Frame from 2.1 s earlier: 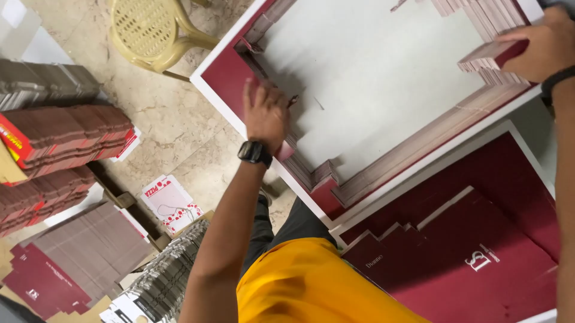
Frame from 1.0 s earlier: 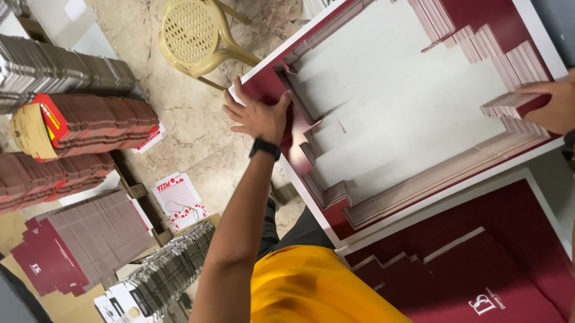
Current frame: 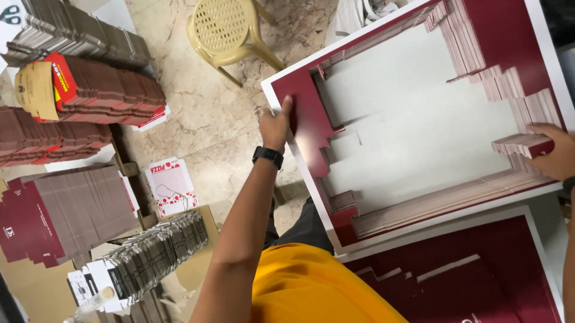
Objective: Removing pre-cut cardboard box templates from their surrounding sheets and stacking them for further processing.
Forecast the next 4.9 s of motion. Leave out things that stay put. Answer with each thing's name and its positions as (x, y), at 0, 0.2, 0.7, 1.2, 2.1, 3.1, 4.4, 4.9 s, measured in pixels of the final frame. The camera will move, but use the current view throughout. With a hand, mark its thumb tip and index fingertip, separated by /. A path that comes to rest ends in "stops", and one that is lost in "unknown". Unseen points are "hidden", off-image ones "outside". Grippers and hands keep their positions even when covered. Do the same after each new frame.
maroon cardboard offcut frames: (416, 117) (416, 117) (406, 119) (393, 140) (393, 140) (393, 140) (393, 140) hidden
bunch of cut-out maroon box templates: (436, 296) (436, 296) (436, 296) (436, 296) (436, 296) (413, 299) outside (200, 297)
left hand: (289, 97)/(281, 111) (288, 109)/(286, 121) (288, 109)/(288, 114) (217, 288)/(213, 270) outside (341, 284)/(328, 260) outside outside
right hand: (525, 159)/(527, 124) (523, 157)/(524, 133) (536, 168)/(559, 125) (447, 248)/(448, 240) outside outside unknown

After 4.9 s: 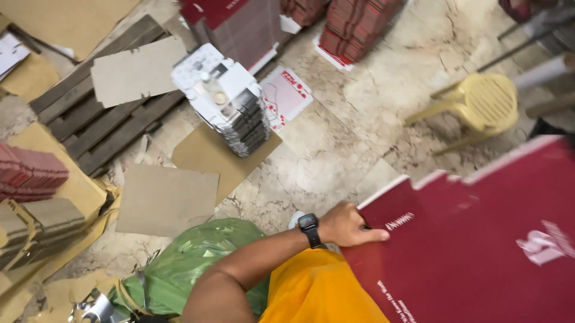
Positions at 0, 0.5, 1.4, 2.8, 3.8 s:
bunch of cut-out maroon box templates: (485, 247) (398, 121) outside (233, 9) (233, 22)
left hand: (384, 239)/(357, 234) (321, 129)/(304, 151) (241, 5)/(244, 31) (210, 35)/(186, 15) unknown

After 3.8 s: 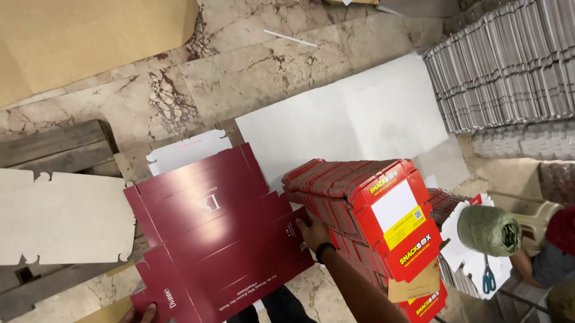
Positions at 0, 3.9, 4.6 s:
right hand: (292, 219)/(300, 212) outside unknown

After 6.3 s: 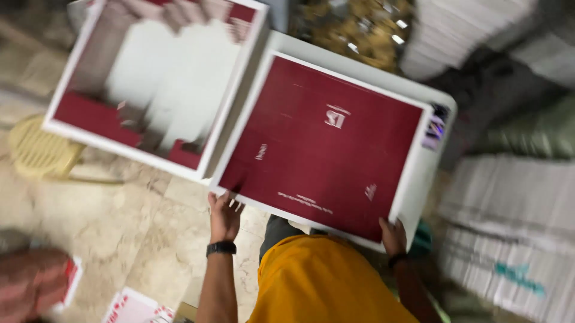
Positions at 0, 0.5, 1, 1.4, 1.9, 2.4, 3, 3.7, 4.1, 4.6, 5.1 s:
bunch of white-bordered maroon die-cut sheets: (319, 148) (325, 150) (331, 168) (317, 163) (329, 167) (323, 169) (322, 170) (320, 164) (315, 163) (311, 164) (311, 159)
left hand: (230, 194)/(219, 197) (245, 185)/(250, 183) (254, 216)/(248, 211) (248, 221)/(252, 224) (306, 228)/(291, 233) (304, 245)/(302, 244) (321, 246)/(311, 264) (356, 244)/(387, 208) (365, 261)/(380, 209) (363, 262)/(379, 209) (360, 244)/(383, 207)
right hand: (382, 218)/(397, 219) (391, 217)/(393, 217) (413, 221)/(405, 221) (392, 231)/(397, 233) (329, 228)/(330, 194) (317, 236)/(307, 188) (410, 263)/(412, 265) (396, 262)/(379, 262) (389, 253)/(380, 260) (381, 257)/(377, 268) (375, 257)/(373, 272)

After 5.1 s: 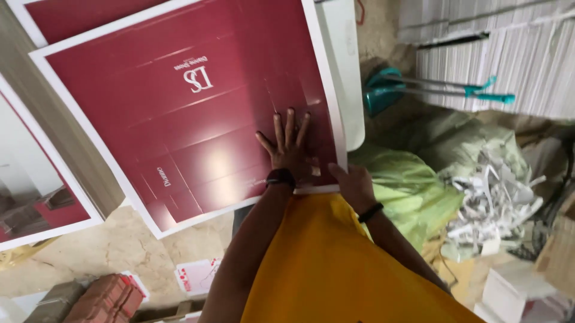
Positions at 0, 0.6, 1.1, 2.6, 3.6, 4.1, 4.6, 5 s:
bunch of white-bordered maroon die-cut sheets: (205, 108) (212, 112) (217, 112) (218, 112) (209, 110) (211, 115) (203, 132) (219, 128)
left hand: (311, 161)/(310, 116) (318, 174)/(315, 118) (314, 172)/(311, 117) (307, 105)/(250, 57) (262, 27)/outside (259, 33)/(182, 16) (214, 51)/(193, 34) (126, 90)/(92, 82)
right hand: (330, 166)/(337, 176) (337, 160)/(341, 165) (336, 155)/(341, 154) (315, 84)/(316, 82) (301, 91)/(320, 77) (305, 114)/(314, 99) (258, 185)/(262, 167) (307, 129)/(317, 127)

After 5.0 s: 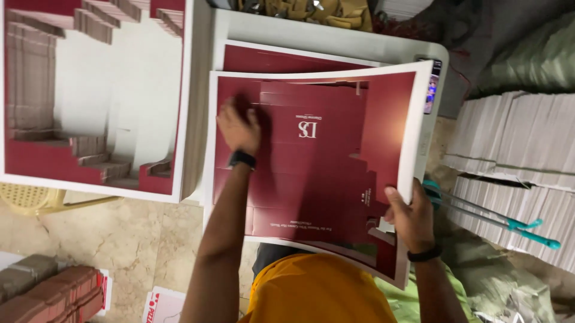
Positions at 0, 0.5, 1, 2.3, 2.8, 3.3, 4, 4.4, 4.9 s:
left hand: (249, 111)/(232, 98) (223, 105)/(208, 102) (243, 107)/(227, 107) (231, 112)/(223, 117) (237, 110)/(224, 126) (241, 132)/(221, 146) (225, 177)/(209, 165) (227, 190)/(216, 182) (228, 192)/(213, 190)
right hand: (388, 190)/(395, 192) (372, 234)/(382, 229) (404, 213)/(402, 213) (253, 116)/(259, 130) (255, 120)/(260, 134) (261, 136)/(266, 146) (269, 149)/(269, 163) (268, 168)/(269, 181) (223, 204)/(239, 213)

